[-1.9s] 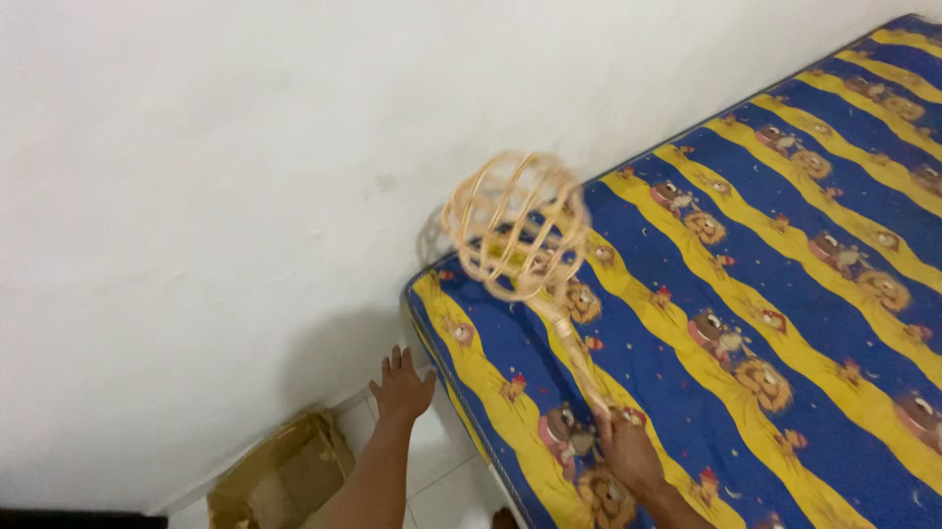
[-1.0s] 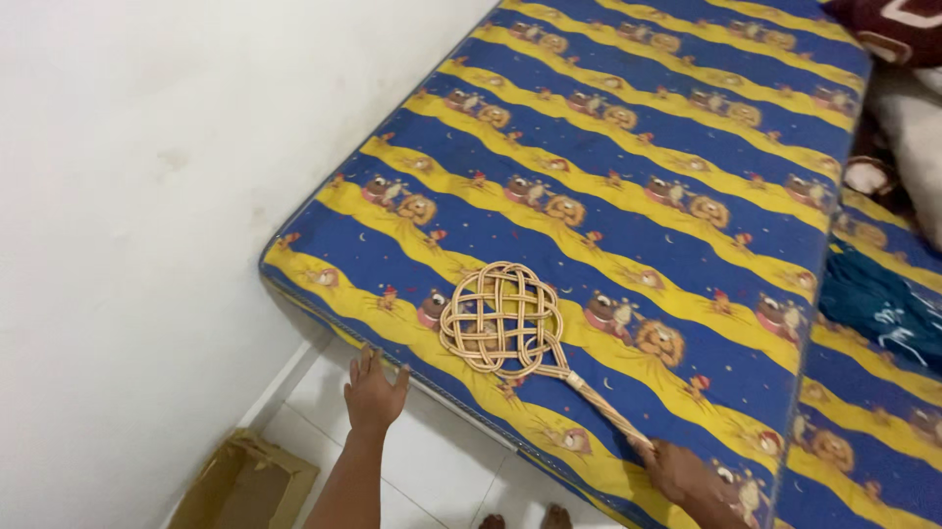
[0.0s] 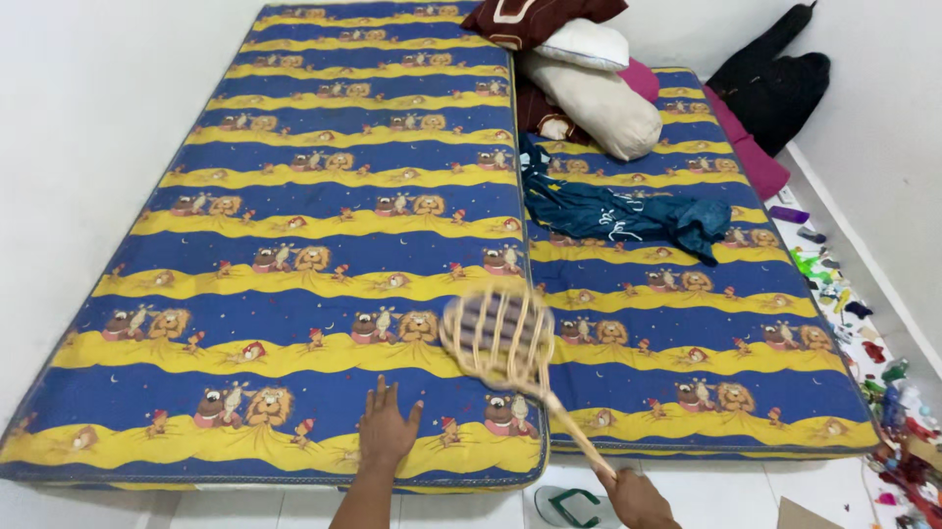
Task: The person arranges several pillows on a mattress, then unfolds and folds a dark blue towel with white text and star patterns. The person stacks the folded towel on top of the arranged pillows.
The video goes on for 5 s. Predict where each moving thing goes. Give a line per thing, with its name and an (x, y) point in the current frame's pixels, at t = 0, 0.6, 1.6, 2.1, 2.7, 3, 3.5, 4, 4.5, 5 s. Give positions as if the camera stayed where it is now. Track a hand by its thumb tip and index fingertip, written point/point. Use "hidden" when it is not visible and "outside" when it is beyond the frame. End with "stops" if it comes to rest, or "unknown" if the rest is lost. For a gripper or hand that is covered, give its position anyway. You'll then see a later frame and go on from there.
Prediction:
rattan carpet beater: (527, 376) (529, 315) (668, 349) (678, 325) (678, 325) (678, 325) (678, 325) (678, 325) hidden hidden
left hand: (420, 405)/(393, 384) (440, 342)/(434, 371) (546, 272)/(548, 278) (606, 271)/(605, 276) (611, 249)/(613, 255) (604, 250)/(606, 255) (540, 209)/(544, 213) (522, 165)/(527, 172) (516, 113)/(518, 121) (461, 100)/(463, 107)
right hand: (594, 461)/(616, 486) (597, 421)/(605, 435) (735, 466)/(741, 461) (743, 356)/(757, 344) (769, 346)/(766, 345) (745, 312)/(740, 307) (689, 221)/(682, 216) (663, 165)/(656, 166) (631, 114)/(622, 118) (570, 71)/(562, 75)

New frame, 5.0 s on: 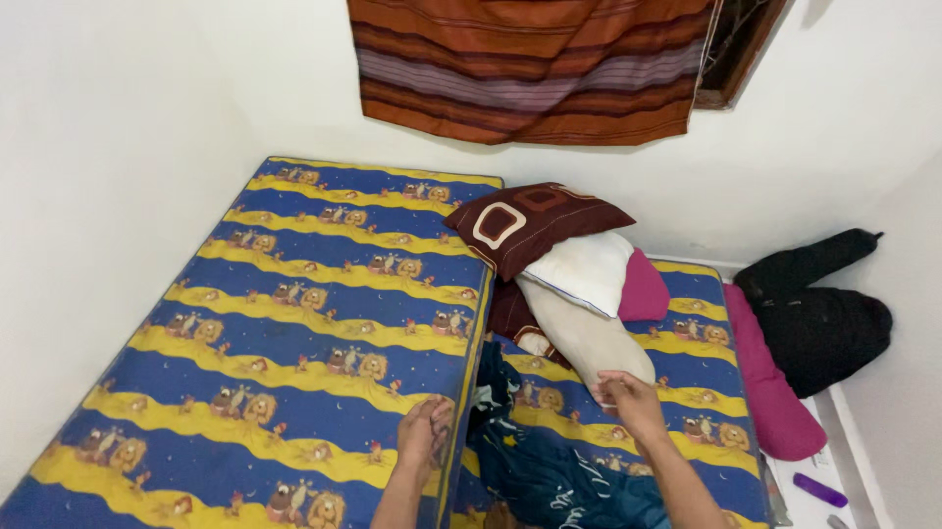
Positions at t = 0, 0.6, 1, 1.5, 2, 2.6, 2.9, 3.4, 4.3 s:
maroon pillow with square pattern: (530, 223) (530, 223) (530, 223) (523, 241) (489, 233) (378, 209) (381, 205) (369, 201) (386, 213)
left hand: (433, 400)/(440, 397) (426, 291)/(431, 291) (443, 251)/(444, 257) (488, 251)/(468, 236) (456, 230)/(451, 223) (368, 253)/(349, 229) (362, 246)/(344, 228) (338, 243)/(323, 228) (317, 212)/(311, 210)
right hand: (610, 379)/(598, 375) (578, 269)/(577, 268) (548, 250)/(569, 259) (525, 269)/(566, 280) (501, 245)/(526, 245) (415, 253)/(438, 228) (411, 240)/(425, 219) (411, 241)/(416, 226) (435, 211)/(456, 205)

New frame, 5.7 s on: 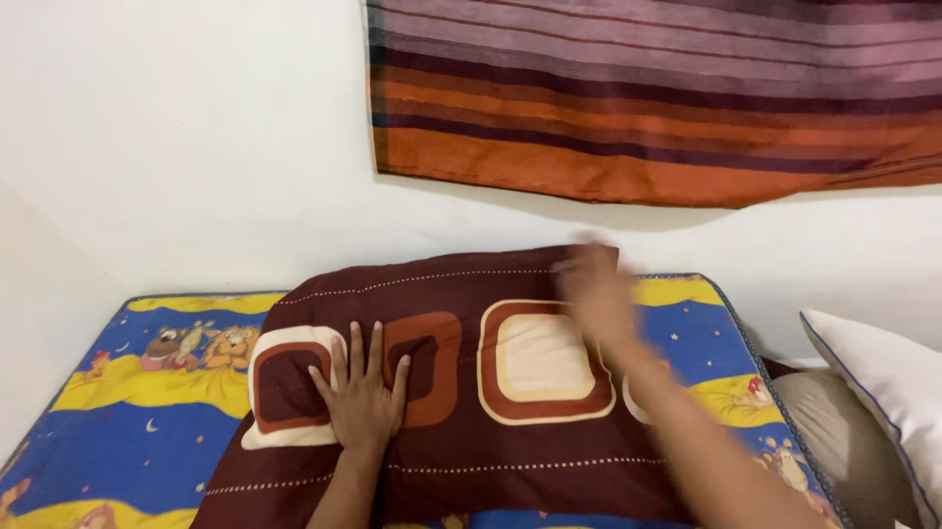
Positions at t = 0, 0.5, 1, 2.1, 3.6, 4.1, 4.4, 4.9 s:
maroon pillow with square pattern: (449, 385) (466, 411) stops
white pillow with blue piping: (890, 389) outside outside (534, 391) (552, 372) stops
beige bolster: (839, 448) (839, 448) (839, 448) (839, 448) outside outside outside outside
left hand: (408, 362)/(379, 324) (320, 457)/(291, 451) (870, 508)/(842, 510) (332, 436)/(327, 440) (851, 471)/(850, 457) outside (551, 328)/(539, 317) outside
right hand: (574, 282)/(583, 261) (916, 482)/outside outside (575, 407)/(620, 340) outside outside outside (229, 268)/(265, 190)

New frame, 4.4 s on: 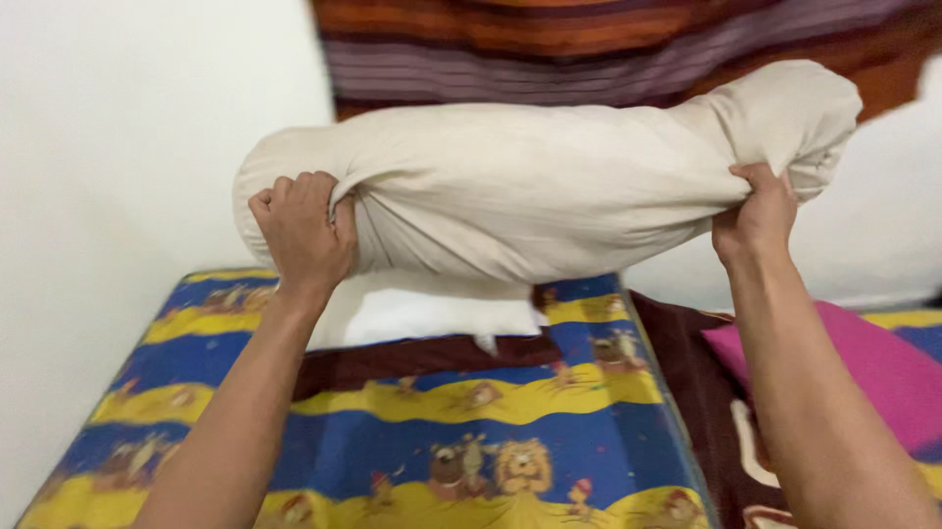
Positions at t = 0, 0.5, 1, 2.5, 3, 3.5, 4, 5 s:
beige bolster: (537, 188) (98, 386) (93, 475) hidden hidden hidden (266, 337) (266, 337)
pink pillow: (861, 375) (861, 375) (861, 375) (861, 375) (859, 381) (862, 411) (603, 235) (390, 229)
left hand: (345, 202)/(339, 196) outside outside (716, 375)/(688, 350) (737, 381)/(712, 391) (772, 398)/(769, 360) (498, 212)/(524, 180) (290, 243)/(266, 243)
right hand: (737, 175)/(760, 141) (214, 219)/(238, 179) (252, 478)/(255, 434) (861, 510)/(875, 510) (796, 462)/(799, 465) (934, 519)/(847, 528) (723, 288)/(696, 284) (469, 315)/(460, 322)

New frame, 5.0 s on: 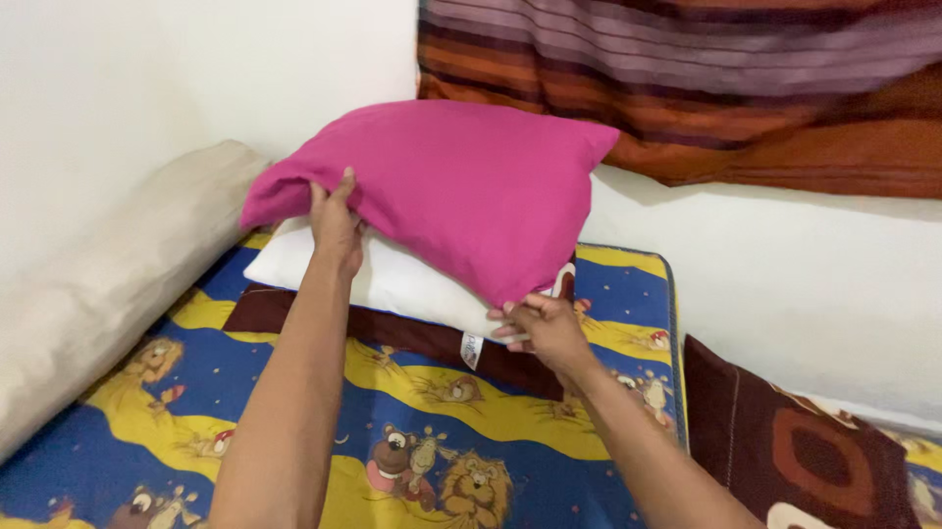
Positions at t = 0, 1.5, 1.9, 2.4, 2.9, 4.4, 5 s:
pink pillow: (442, 184) (594, 175) (594, 175) (594, 175) (594, 175) hidden hidden
maroon pillow with square pattern: (795, 448) outside hidden hidden outside (392, 239) (364, 266)
left hand: (342, 175)/(322, 169) outside/(833, 337) outside unknown
right hand: (511, 303)/(499, 307) outside unknown

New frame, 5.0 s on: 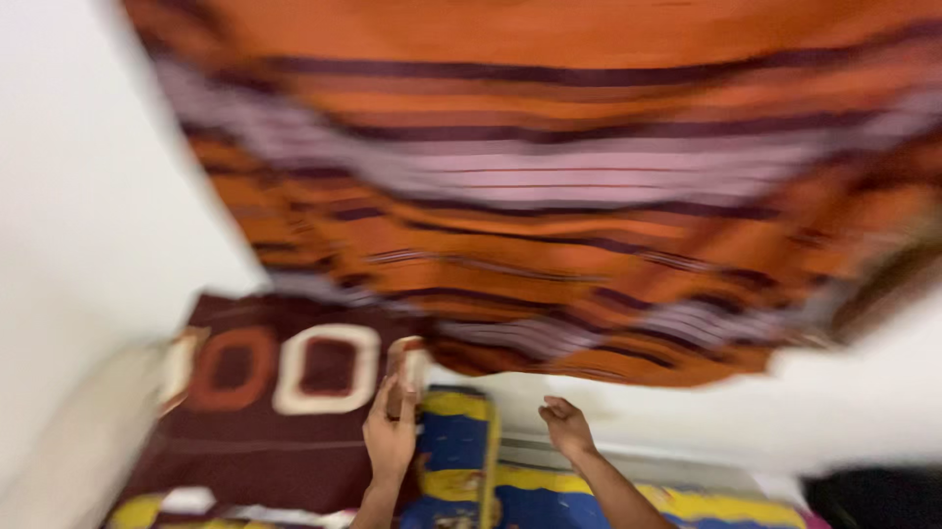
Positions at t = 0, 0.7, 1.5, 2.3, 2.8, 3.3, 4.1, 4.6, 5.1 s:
left hand: (407, 388)/(394, 377) outside outside outside outside outside outside outside outside
right hand: (541, 410)/(541, 402) outside outside outside outside outside (391, 496)/(374, 487) (172, 395)/(162, 401) outside

